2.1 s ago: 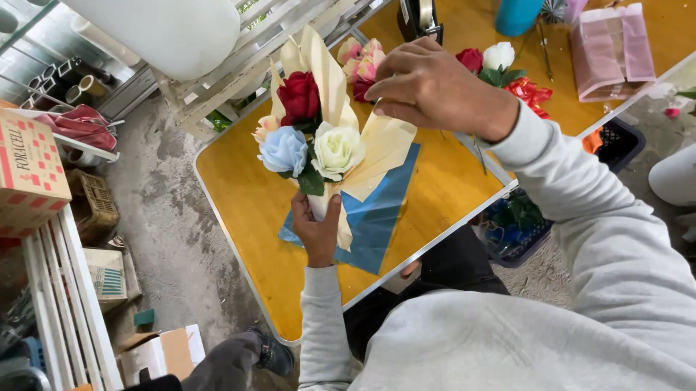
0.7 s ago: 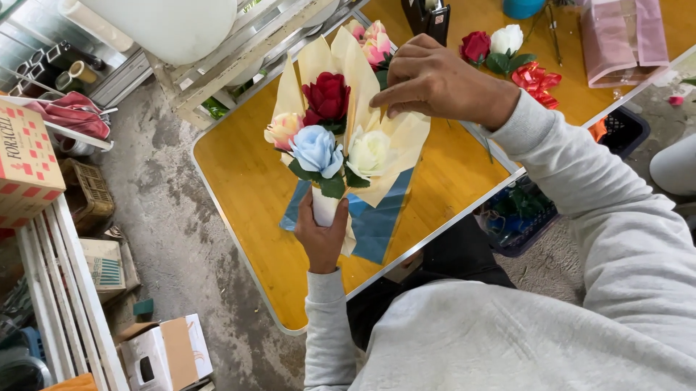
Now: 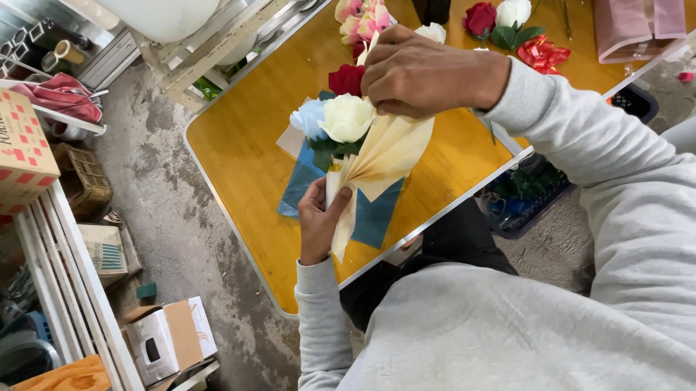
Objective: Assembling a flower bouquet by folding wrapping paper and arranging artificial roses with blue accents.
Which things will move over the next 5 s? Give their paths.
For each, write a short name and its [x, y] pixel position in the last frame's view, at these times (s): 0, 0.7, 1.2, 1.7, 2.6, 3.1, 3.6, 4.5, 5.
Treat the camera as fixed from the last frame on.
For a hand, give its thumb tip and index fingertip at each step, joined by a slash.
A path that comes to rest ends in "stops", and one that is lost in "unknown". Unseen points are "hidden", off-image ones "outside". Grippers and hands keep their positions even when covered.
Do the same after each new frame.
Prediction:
artificial rose bouquet in cream wrapping: [339, 125] [339, 123] [343, 121] [329, 120] [317, 138] [314, 136] [312, 131] [313, 136] [303, 139]
pleated cream paper fan: [389, 150] [400, 155] [398, 155] [398, 121] [382, 106] [378, 102] [381, 100] [381, 107] [306, 121]
left hand: [347, 189]/[340, 175] [353, 186]/[341, 172] [357, 188]/[340, 172] [351, 197]/[311, 182] [343, 202]/[308, 200] [341, 200]/[306, 197] [343, 198]/[307, 193] [346, 202]/[310, 193] [336, 200]/[340, 183]
right hand: [378, 113]/[386, 106] [387, 137]/[372, 137] [371, 123]/[372, 120] [375, 107]/[381, 103] [362, 98]/[352, 96] [361, 96]/[354, 62] [363, 43]/[359, 24] [356, 44]/[360, 35] [357, 134]/[348, 127]

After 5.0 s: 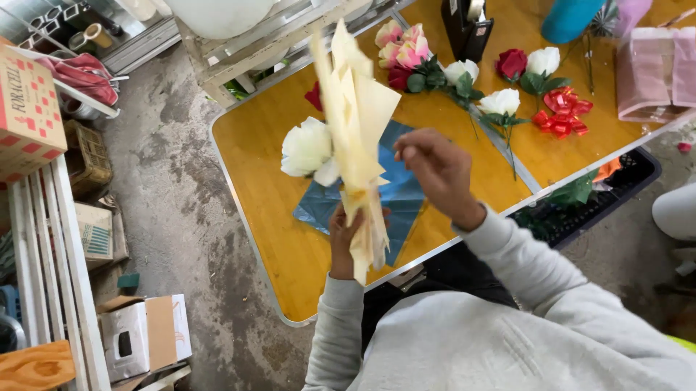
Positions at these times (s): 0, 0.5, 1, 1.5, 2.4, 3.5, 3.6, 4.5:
artificial rose bouquet in cream wrapping: [339, 147] [374, 133] [377, 128] [331, 136] [363, 138] [334, 138] [331, 139] [325, 125]
pleated cream paper fan: [346, 130] [300, 144] [299, 148] [378, 136] [322, 124] [391, 121] [384, 122] [405, 106]
left hand: [363, 210]/[366, 195] [352, 216]/[378, 198] [359, 213]/[362, 186] [357, 213]/[342, 195] [359, 187]/[370, 178] [360, 200]/[361, 182] [358, 199]/[360, 181] [364, 198]/[340, 182]
right hand: [405, 147]/[397, 140] [359, 191]/[351, 182] [364, 185]/[350, 174] [376, 180]/[363, 165] [363, 186]/[365, 173] [390, 185]/[388, 174] [389, 188]/[387, 175] [382, 174]/[387, 173]

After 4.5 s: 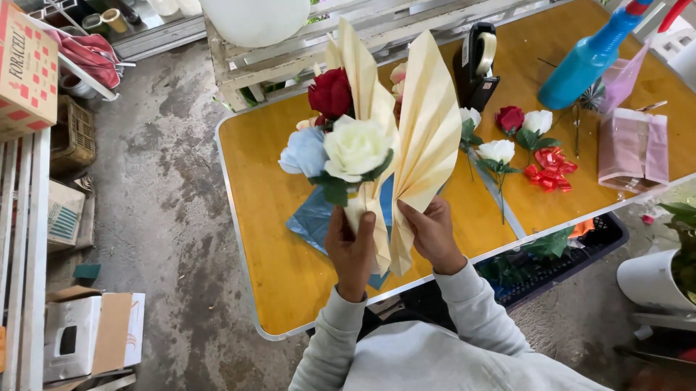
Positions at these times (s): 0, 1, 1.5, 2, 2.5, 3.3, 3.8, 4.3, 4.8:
artificial rose bouquet in cream wrapping: [343, 141] [363, 144] [348, 114] [363, 124] [361, 136] [368, 146] [371, 151] [377, 154] [385, 153]
pleated cream paper fan: [424, 136] [436, 119] [454, 107] [480, 145] [450, 155] [421, 188] [422, 197] [424, 200] [429, 201]
left hand: [369, 216]/[347, 198] [383, 222]/[342, 202] [376, 190]/[328, 170] [399, 209]/[345, 179] [380, 205]/[355, 180] [375, 209]/[365, 203] [368, 213]/[364, 204] [372, 217]/[369, 215] [376, 215]/[375, 198]
right hand: [393, 195]/[397, 195] [399, 207]/[400, 180] [401, 179]/[403, 160] [398, 178]/[395, 161] [399, 187]/[402, 166] [425, 138]/[428, 145] [428, 159]/[420, 159] [430, 178]/[420, 172] [415, 176]/[426, 173]

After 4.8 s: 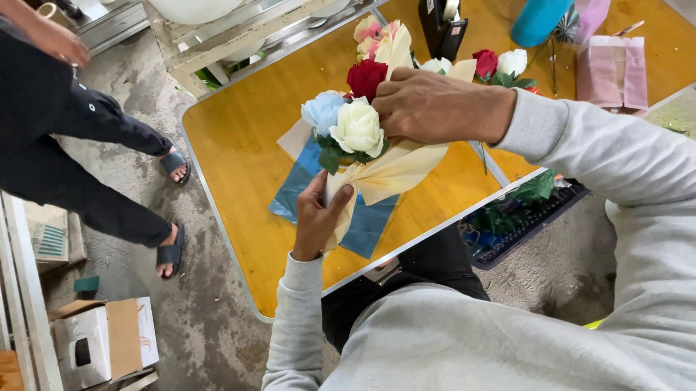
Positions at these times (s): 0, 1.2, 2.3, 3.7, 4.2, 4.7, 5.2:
artificial rose bouquet in cream wrapping: [350, 119] [342, 111] [333, 113] [348, 121] [344, 118] [340, 129] [343, 167]
pleated cream paper fan: [402, 163] [413, 118] [399, 110] [410, 110] [409, 113] [401, 123] [387, 184]
left hand: [350, 186]/[348, 168] [349, 181]/[317, 159] [341, 181]/[307, 163] [347, 188]/[316, 166] [347, 184]/[314, 165] [343, 192]/[311, 170] [321, 210]/[309, 182]
right hand: [383, 139]/[395, 135] [388, 88]/[388, 61] [388, 88]/[388, 70] [405, 85]/[396, 69] [409, 84]/[398, 73] [405, 94]/[394, 81] [394, 162]/[399, 161]

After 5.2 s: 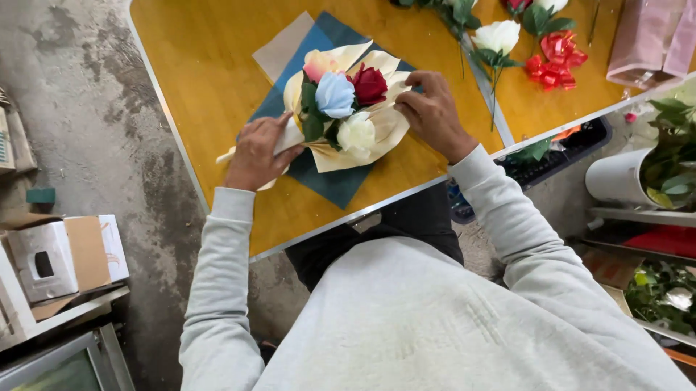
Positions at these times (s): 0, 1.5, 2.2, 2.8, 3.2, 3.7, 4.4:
artificial rose bouquet in cream wrapping: [332, 100] [279, 94] [283, 93] [299, 7] [323, 29] [346, 27] [354, 25]
pleated cream paper fan: [381, 128] [270, 91] [270, 85] outside [372, 4] [410, 2] [417, 2]
left hand: [301, 149]/[290, 113] [308, 162]/[304, 143] [309, 158]/[317, 147] [327, 79]/[320, 66] [345, 97]/[333, 82] [361, 114]/[331, 83] [364, 115]/[339, 88]
right hand: [393, 102]/[399, 101] outside outside [407, 112]/[399, 118] [362, 101]/[363, 113] [367, 99]/[374, 118] [366, 96]/[370, 115]

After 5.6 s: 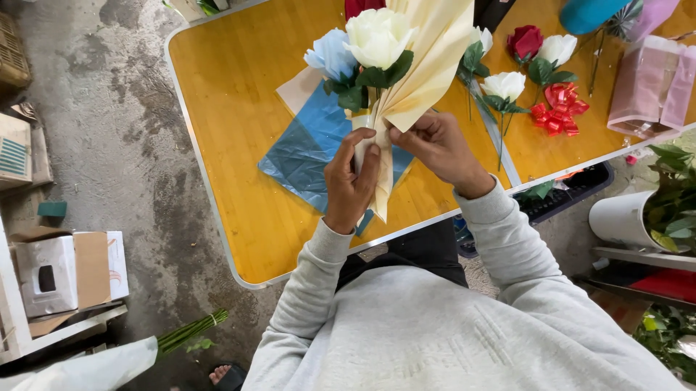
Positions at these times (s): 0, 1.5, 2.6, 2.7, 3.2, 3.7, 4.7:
artificial rose bouquet in cream wrapping: [376, 71] [375, 73] [344, 128] [339, 127] [333, 131] stops
pleated cream paper fan: [433, 60] [361, 47] [385, 171] [377, 175] [372, 163] [370, 163] [380, 150]
left hand: [374, 149]/[374, 134] [360, 153]/[358, 136] [308, 179]/[305, 147] [301, 175]/[297, 142] [375, 170]/[380, 158] [384, 177]/[389, 152] [370, 148]/[375, 139]
right hand: [384, 129]/[391, 144] [394, 132]/[402, 117] [403, 147]/[401, 115] [395, 166]/[385, 133] [380, 147]/[386, 144] [381, 142]/[382, 141] [389, 136]/[390, 132]

